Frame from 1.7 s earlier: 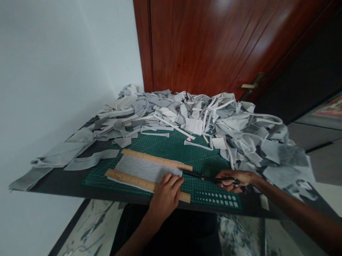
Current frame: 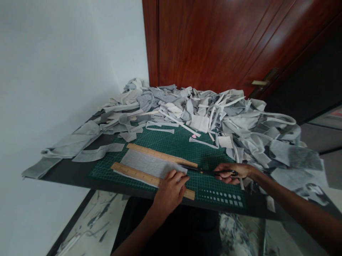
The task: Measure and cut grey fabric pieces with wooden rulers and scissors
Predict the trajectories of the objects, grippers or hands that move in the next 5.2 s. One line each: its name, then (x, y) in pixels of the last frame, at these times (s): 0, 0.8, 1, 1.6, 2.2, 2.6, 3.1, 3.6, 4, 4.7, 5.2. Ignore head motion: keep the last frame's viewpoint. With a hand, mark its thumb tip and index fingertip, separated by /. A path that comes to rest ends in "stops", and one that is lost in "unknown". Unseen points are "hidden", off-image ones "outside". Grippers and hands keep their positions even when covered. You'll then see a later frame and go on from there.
black-handled scissors: (208, 172) (199, 170) (198, 170) (199, 170) (189, 167) (189, 167) (189, 168) (185, 165) (182, 165) (180, 164) (175, 164)
right hand: (220, 178)/(222, 180) (209, 175)/(212, 177) (209, 176)/(213, 176) (209, 175)/(212, 177) (199, 172)/(204, 173) (199, 174)/(202, 175) (198, 175)/(204, 174) (193, 171)/(200, 170) (190, 171)/(197, 170) (188, 170)/(195, 169) (182, 169)/(189, 170)

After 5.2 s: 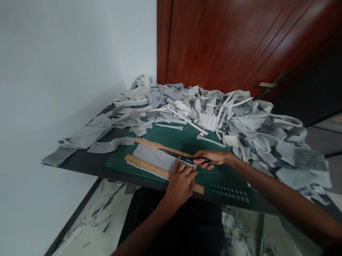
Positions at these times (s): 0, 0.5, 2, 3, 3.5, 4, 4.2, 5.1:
black-handled scissors: (185, 158) (185, 158) (181, 157) (178, 154) (174, 152) stops
left hand: (194, 178)/(200, 176) (193, 178)/(200, 176) (193, 178)/(199, 176) (180, 172)/(188, 170) (145, 155)/(142, 144) (145, 156)/(140, 145) (144, 157)/(140, 145) (144, 156)/(137, 144)
right hand: (193, 163)/(199, 164) (191, 164)/(199, 165) (186, 159)/(195, 160) (186, 157)/(191, 159) (181, 157)/(188, 157) (180, 157)/(187, 158) stops

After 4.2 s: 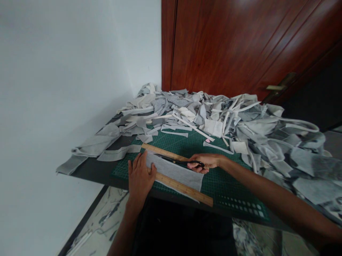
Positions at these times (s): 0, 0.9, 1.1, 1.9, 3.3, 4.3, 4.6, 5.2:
black-handled scissors: (180, 162) (179, 160) (175, 159) (171, 157) (222, 148) (231, 155) stops
wooden ruler: (171, 183) (171, 183) (171, 183) (171, 183) (171, 183) (173, 181) (177, 183) (207, 187)
left hand: (151, 165)/(148, 152) (151, 164)/(144, 152) (150, 164)/(144, 152) (151, 164)/(141, 152) (149, 162)/(141, 148) (153, 174)/(156, 171) (154, 173)/(158, 166) (155, 172)/(159, 161)
right hand: (187, 167)/(195, 166) (186, 166)/(193, 164) (181, 165)/(189, 163) (179, 163)/(185, 163) (229, 158)/(224, 151) (201, 197)/(199, 188) (200, 200)/(197, 190) (242, 200)/(238, 192)

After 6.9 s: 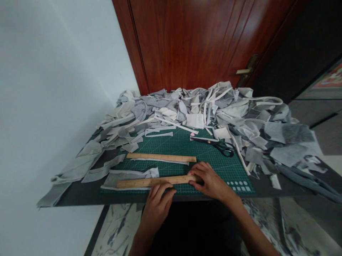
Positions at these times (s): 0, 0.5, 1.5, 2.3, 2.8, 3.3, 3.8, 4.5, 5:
wooden ruler: (157, 181) (159, 182) (160, 181) (180, 180) (180, 180) (182, 179) (180, 178) (167, 177) (153, 178)
wooden ruler: (161, 157) (160, 156) hidden (185, 141) stops
rectangular grey fabric piece: (133, 178) (132, 178) (131, 178) (154, 177) (152, 176) (152, 176) stops
left hand: (170, 194)/(176, 193) (154, 187)/(158, 178) (149, 185)/(149, 175) (168, 181)/(173, 173) (160, 183)/(161, 178) (159, 181)/(161, 176) (151, 177)/(155, 173) (160, 188)/(165, 183) (163, 186)/(168, 184)
right hand: (191, 183)/(189, 178) (188, 163)/(185, 160) unknown

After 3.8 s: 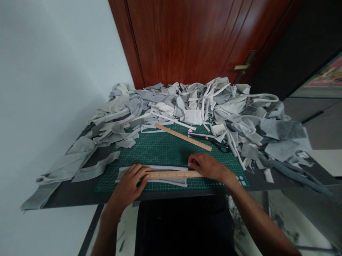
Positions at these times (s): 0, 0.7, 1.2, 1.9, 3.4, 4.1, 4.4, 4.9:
wooden ruler: (177, 174) (165, 174) (150, 176) (150, 175) (174, 165) (175, 166) stops
rectangular grey fabric piece: (153, 175) (152, 177) (150, 176) (148, 174) (175, 161) stops
left hand: (148, 175)/(152, 171) (157, 185)/(163, 180) (160, 183)/(166, 181) (161, 168)/(159, 171) (177, 154)/(176, 155) stops
right hand: (189, 166)/(189, 168) (200, 180)/(197, 173) (184, 184)/(182, 177) (185, 181)/(184, 176) (184, 162)/(178, 160) (185, 164)/(179, 163) stops

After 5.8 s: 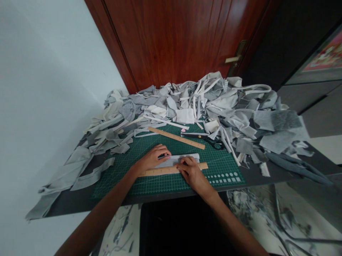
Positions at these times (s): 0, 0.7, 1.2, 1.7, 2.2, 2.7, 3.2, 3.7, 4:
wooden ruler: (169, 170) (169, 170) (169, 171) (161, 173) (157, 176) stops
wooden ruler: (177, 137) (177, 137) (175, 138) (177, 135) (166, 167) (166, 172) (166, 167) (170, 168) (169, 163)
rectangular grey fabric piece: (169, 162) (165, 167) stops
left hand: (170, 157)/(170, 158) (169, 170)/(175, 170) (169, 174)/(175, 167) (162, 174)/(169, 170) (159, 189)/(162, 173) stops
right hand: (179, 168)/(173, 168) (179, 169)/(173, 169) (184, 145)/(181, 143) (186, 140)/(184, 138) (182, 171)/(170, 166) (178, 175)/(169, 169) (172, 169)/(168, 166) (178, 167)/(174, 165) (177, 161)/(173, 160)

